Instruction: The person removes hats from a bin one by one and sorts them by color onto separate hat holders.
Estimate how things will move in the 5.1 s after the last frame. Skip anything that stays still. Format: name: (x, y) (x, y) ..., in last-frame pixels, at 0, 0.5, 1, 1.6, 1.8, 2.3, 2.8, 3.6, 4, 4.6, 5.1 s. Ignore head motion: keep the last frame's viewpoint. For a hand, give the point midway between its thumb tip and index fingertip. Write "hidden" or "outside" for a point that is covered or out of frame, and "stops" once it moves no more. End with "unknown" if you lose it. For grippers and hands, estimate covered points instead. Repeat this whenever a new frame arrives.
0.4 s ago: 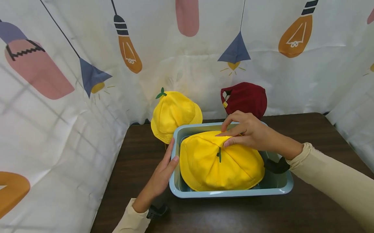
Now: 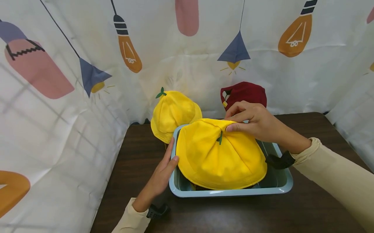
yellow bucket hat with green sprout: (221, 154) (218, 136) (208, 119) (180, 99) (172, 93) (163, 89) (167, 98) (161, 103) (167, 109) (170, 109) (170, 109)
left hand: (169, 147) (168, 147) (168, 147) (168, 147) (169, 147) (169, 147) (169, 147) (169, 147) (169, 147) (166, 147) (141, 129)
right hand: (222, 128) (219, 104) (202, 87) (173, 65) (163, 61) (151, 57) (157, 69) (155, 74) (158, 83) (170, 79) (184, 94)

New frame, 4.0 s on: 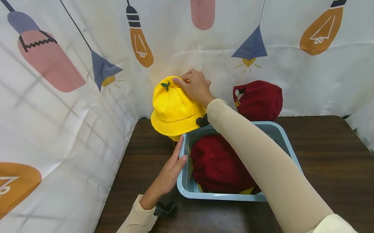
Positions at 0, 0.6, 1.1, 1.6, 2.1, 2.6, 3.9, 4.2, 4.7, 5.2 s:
yellow bucket hat with green sprout: (177, 107) (181, 107) (181, 107) (180, 106) (181, 107) (181, 107) (184, 108) stops
left hand: (179, 146) (175, 146) (151, 126) (160, 115) (163, 115) (167, 118) (166, 118) (161, 115) (164, 117) (166, 123)
right hand: (169, 79) (182, 75) (196, 92) (194, 106) (191, 108) (191, 108) (193, 106) (192, 103) (196, 106) (199, 112)

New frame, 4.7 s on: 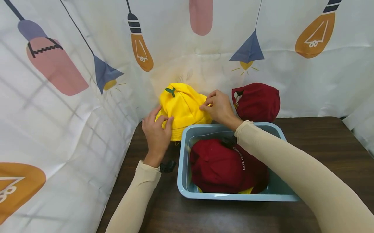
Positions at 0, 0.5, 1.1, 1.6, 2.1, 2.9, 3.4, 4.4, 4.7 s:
dark red baseball cap: (227, 166) (227, 166) (227, 166) (227, 166) (227, 166) (227, 166) (226, 167) (236, 127) (247, 94)
left hand: (164, 119) (166, 125) (164, 125) (158, 120) (173, 142) (179, 149) stops
right hand: (196, 108) (198, 114) (196, 116) (196, 109) (209, 148) (216, 162) (219, 157) (250, 107) (272, 68)

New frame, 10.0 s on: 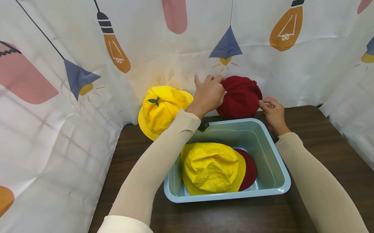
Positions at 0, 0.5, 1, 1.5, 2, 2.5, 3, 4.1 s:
plain yellow bucket hat: (213, 168) (213, 168) (213, 168) (213, 168) (213, 168) (211, 168) (209, 163) (196, 98)
left hand: (220, 93) (221, 86) (180, 118) (164, 143) (165, 150) stops
right hand: (255, 100) (268, 86) (239, 94) (202, 146) (200, 160) (202, 157) (204, 139) (197, 59)

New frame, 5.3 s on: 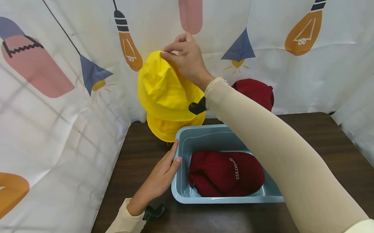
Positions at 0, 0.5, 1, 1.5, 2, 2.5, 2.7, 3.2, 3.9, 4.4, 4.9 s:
plain yellow bucket hat: (168, 88) (169, 97) (170, 100) (173, 101) (173, 100) (173, 101) (173, 101) (172, 104) stops
left hand: (174, 150) (173, 150) (173, 150) (145, 123) (138, 95) (145, 94) (146, 97) (139, 104) (138, 111) (138, 83) (150, 86)
right hand: (156, 51) (153, 64) (153, 70) (175, 64) (181, 77) (181, 84) (181, 84) (185, 85) (185, 90) (176, 102) (176, 105)

